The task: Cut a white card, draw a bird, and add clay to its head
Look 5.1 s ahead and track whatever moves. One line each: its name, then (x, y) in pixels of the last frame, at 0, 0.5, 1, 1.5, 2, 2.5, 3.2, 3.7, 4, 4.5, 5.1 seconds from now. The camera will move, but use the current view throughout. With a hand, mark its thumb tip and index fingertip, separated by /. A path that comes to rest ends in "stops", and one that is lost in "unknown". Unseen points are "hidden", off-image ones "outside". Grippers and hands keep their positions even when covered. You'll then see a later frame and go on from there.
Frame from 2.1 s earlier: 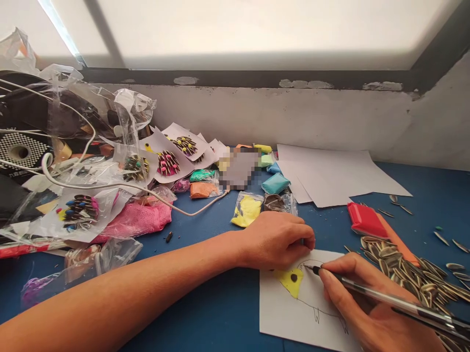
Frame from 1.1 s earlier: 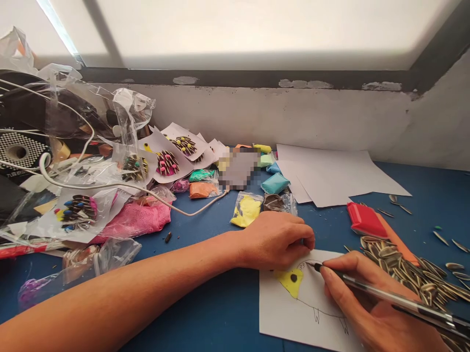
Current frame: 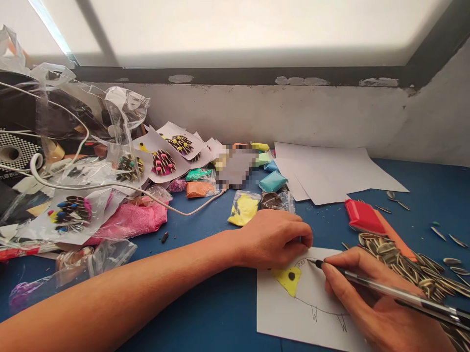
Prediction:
black and clear ballpoint pen: (391, 291) (394, 287) (394, 291) (398, 287) (399, 291) (402, 294) (410, 293) (413, 297) (420, 294) (446, 306) (443, 312)
right hand: (327, 265)/(326, 272) (330, 263)/(333, 273) (327, 264)/(329, 271) (334, 263)/(339, 274) (331, 264)/(333, 270) (330, 265)/(333, 273) (335, 263)/(338, 274) (332, 265)/(336, 278) (339, 265)/(344, 284) (341, 264)/(350, 287) (343, 268)/(349, 288)

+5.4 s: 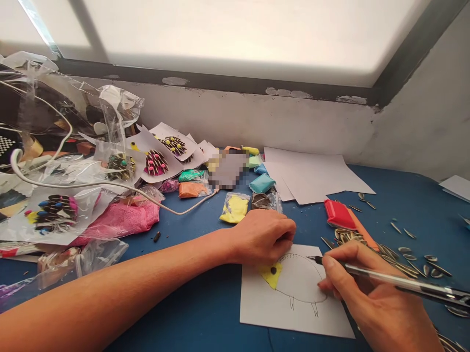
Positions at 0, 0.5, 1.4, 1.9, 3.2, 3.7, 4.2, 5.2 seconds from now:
black and clear ballpoint pen: (391, 280) (386, 282) (378, 281) (378, 286) (384, 286) (384, 286) (380, 287) (386, 287)
left hand: (286, 241)/(282, 245) (291, 248)/(285, 245) (283, 239)/(283, 245) (288, 245)/(286, 243) (287, 245)/(286, 245) (305, 274)/(289, 242) stops
right hand: (319, 255)/(325, 274) (321, 257)/(324, 273) (317, 253)/(319, 267) (316, 259)/(316, 269) (320, 260)/(323, 273) (321, 255)/(323, 264) (320, 262)/(320, 271) (323, 261)/(326, 272)

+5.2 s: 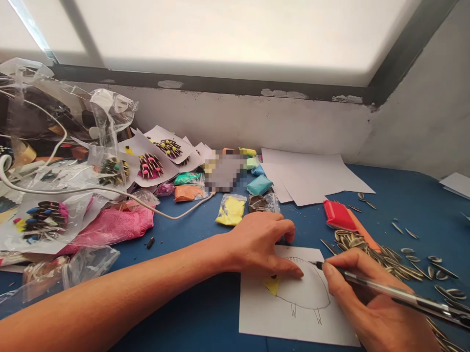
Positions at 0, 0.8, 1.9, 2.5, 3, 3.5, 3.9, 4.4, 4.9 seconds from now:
black and clear ballpoint pen: (390, 292) (390, 295) (396, 295) (395, 296) (413, 295) (413, 300) (418, 305) (399, 298) (393, 298)
left hand: (304, 281)/(288, 245) (305, 281)/(289, 245) (306, 282)/(288, 246) (306, 282)/(288, 245) (296, 270)/(285, 247) (285, 247)/(282, 250) (279, 242)/(277, 247) (289, 254)/(295, 239) (303, 284)/(306, 252)
right hand: (323, 265)/(326, 277) (320, 262)/(322, 273) (327, 263)/(329, 281) (325, 265)/(327, 282) (333, 266)/(338, 288) (335, 265)/(339, 288) (335, 266)/(339, 288) (329, 264)/(331, 284) (324, 264)/(328, 281)

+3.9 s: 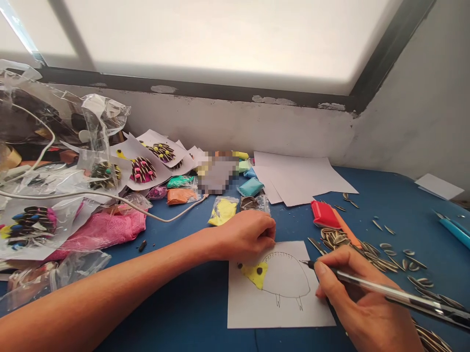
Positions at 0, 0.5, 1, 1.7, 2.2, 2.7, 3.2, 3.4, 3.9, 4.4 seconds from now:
black and clear ballpoint pen: (385, 290) (370, 286) (366, 286) (360, 285) (364, 287) (368, 286) (367, 286) (366, 287) (379, 291) (376, 293)
left hand: (269, 241)/(266, 246) (278, 251)/(283, 238) (290, 279)/(294, 250) stops
right hand: (317, 261)/(321, 280) (312, 259)/(315, 278) (308, 259)/(312, 275) (304, 260)/(307, 273) (305, 260)/(310, 275) (307, 260)/(312, 277) (309, 260)/(312, 279) (309, 262)/(312, 279) (319, 266)/(322, 284) (313, 267)/(316, 281)

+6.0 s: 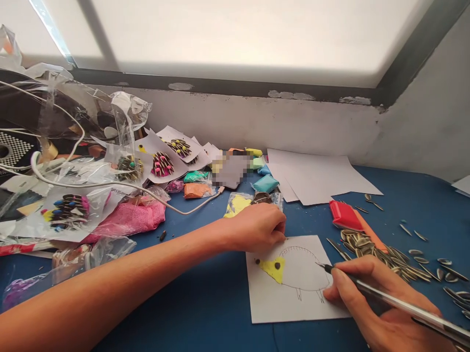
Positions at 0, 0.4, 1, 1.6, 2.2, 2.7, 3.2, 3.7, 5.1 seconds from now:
black and clear ballpoint pen: (395, 303) (394, 288) (366, 278) (354, 272) (357, 276) (363, 274) (358, 274) (375, 273) (361, 274)
right hand: (330, 271)/(336, 281) (334, 259)/(338, 279) (303, 257)/(304, 270) (300, 253)/(301, 266) (299, 258)/(300, 270) (302, 254)/(304, 265) (301, 254)/(304, 264) (306, 253)/(309, 268) (305, 255)/(306, 266)

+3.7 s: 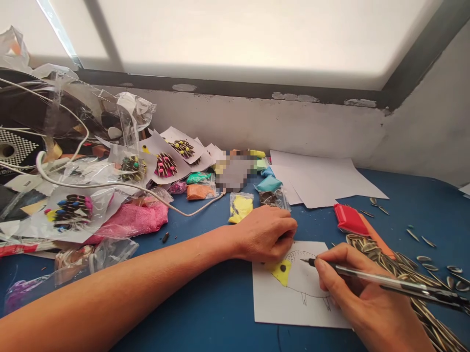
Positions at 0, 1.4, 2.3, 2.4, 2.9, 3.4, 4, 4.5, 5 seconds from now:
black and clear ballpoint pen: (385, 282) (370, 282) (371, 281) (372, 283) (375, 283) (382, 284) (377, 283) (392, 285) (380, 284)
right hand: (312, 259)/(315, 274) (311, 260)/(311, 271) (312, 259)/(311, 266) (313, 258)/(312, 266) (312, 259)/(313, 268) (318, 259)/(317, 269) (316, 258)/(316, 268) (322, 258)/(323, 268) (319, 260)/(318, 270)

